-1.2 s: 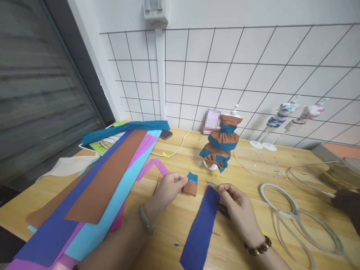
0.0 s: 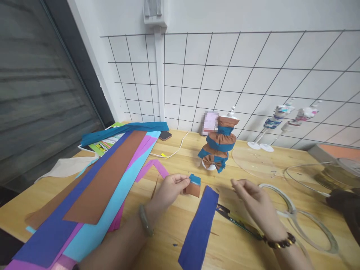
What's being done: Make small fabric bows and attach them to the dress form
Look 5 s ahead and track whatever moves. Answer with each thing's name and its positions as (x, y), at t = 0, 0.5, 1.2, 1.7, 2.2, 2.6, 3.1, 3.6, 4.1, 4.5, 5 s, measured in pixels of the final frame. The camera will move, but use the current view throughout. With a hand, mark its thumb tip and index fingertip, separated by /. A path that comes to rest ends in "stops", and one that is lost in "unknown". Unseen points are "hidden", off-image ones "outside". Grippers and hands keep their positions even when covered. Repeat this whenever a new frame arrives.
small brown and teal fabric piece: (193, 186) (204, 194) (203, 197) (202, 197) (206, 196) (206, 193) (201, 201) (200, 193) (209, 194) (210, 196) (210, 202)
left hand: (191, 180)/(193, 183) (201, 189)/(201, 196) (203, 200)/(202, 189) (199, 201)/(201, 189) (199, 200)/(201, 185) (197, 191)/(196, 179) (201, 202)/(200, 182) (197, 192)/(196, 174) (194, 197)/(211, 187) (199, 201)/(209, 179) (200, 206)/(218, 197)
right hand: (233, 183)/(235, 192) (207, 196)/(205, 203) (206, 199)/(206, 205) (207, 198)/(203, 200) (208, 196)/(207, 186) (209, 194)/(209, 183) (201, 204)/(200, 186) (203, 200)/(203, 187) (216, 193)/(207, 186) (213, 193)/(209, 182) (213, 193)/(211, 183)

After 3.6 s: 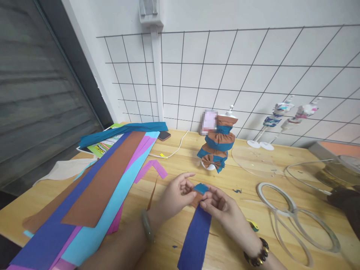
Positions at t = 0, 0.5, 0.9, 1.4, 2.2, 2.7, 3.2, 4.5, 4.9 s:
small brown and teal fabric piece: (199, 194) (208, 195) (209, 197) (210, 203) (203, 205) (203, 196) (203, 194) (205, 201) (205, 201)
left hand: (196, 193)/(195, 175) (193, 198)/(210, 188) (198, 202)/(207, 180) (199, 207)/(217, 198) (199, 192)/(198, 181) (197, 190)/(195, 180) (196, 189)/(194, 178) (203, 198)/(201, 184) (204, 199)/(203, 186)
right hand: (203, 201)/(202, 188) (215, 194)/(206, 186) (212, 193)/(209, 182) (212, 193)/(210, 184) (207, 197)/(205, 187) (212, 191)/(202, 187) (205, 198)/(204, 187) (206, 201)/(204, 202) (206, 198)/(205, 202)

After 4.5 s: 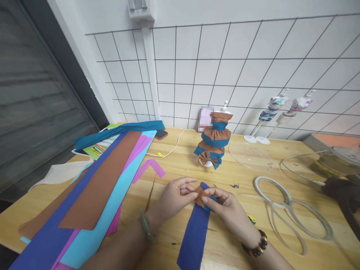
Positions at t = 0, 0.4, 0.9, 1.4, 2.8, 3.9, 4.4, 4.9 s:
left hand: (200, 195)/(198, 181) (201, 196)/(200, 183) (199, 197)/(201, 180) (202, 200)/(203, 199) (198, 194)/(201, 202) (197, 192)/(198, 198) (195, 193)/(198, 200) (196, 194)/(198, 203)
right hand: (203, 198)/(202, 199) (203, 195)/(202, 199) (203, 194)/(200, 198) (203, 194)/(201, 198) (202, 195)/(201, 198) (201, 196)/(198, 188) (201, 196)/(202, 202) (201, 195)/(202, 200)

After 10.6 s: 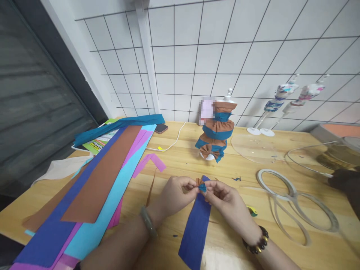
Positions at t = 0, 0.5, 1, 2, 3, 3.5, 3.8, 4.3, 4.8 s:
small brown and teal fabric piece: (201, 186) (201, 193) stops
left hand: (196, 189)/(201, 193) (195, 197)/(198, 200) (193, 200)/(194, 203) (195, 198)/(197, 201) (196, 194)/(198, 193) (196, 194)/(198, 192) (197, 195)/(199, 194) stops
right hand: (202, 191)/(201, 188) (201, 206)/(198, 178) (202, 202)/(194, 196) (202, 199)/(194, 193) (204, 197)/(199, 193) (201, 198)/(195, 186) (204, 197)/(196, 190) (201, 196)/(194, 189) (204, 196)/(198, 194)

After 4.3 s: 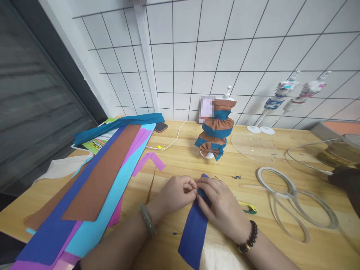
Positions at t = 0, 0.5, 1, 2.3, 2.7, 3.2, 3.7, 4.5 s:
small brown and teal fabric piece: (200, 191) (199, 192) (197, 190) (197, 184) (197, 184) (199, 184) (196, 184) (196, 186)
left hand: (195, 193)/(198, 192) (197, 194)/(198, 194) (198, 196)/(201, 187) (192, 180)/(194, 173) (197, 187)/(197, 174) (201, 190)/(199, 176) (195, 185)/(196, 173) (195, 191)/(203, 177)
right hand: (201, 194)/(194, 188) (204, 195)/(197, 192) (206, 193)/(200, 192) (206, 190)/(201, 187) (206, 190)/(201, 186) (207, 188)/(201, 185) (205, 190)/(199, 186) (204, 190)/(198, 188)

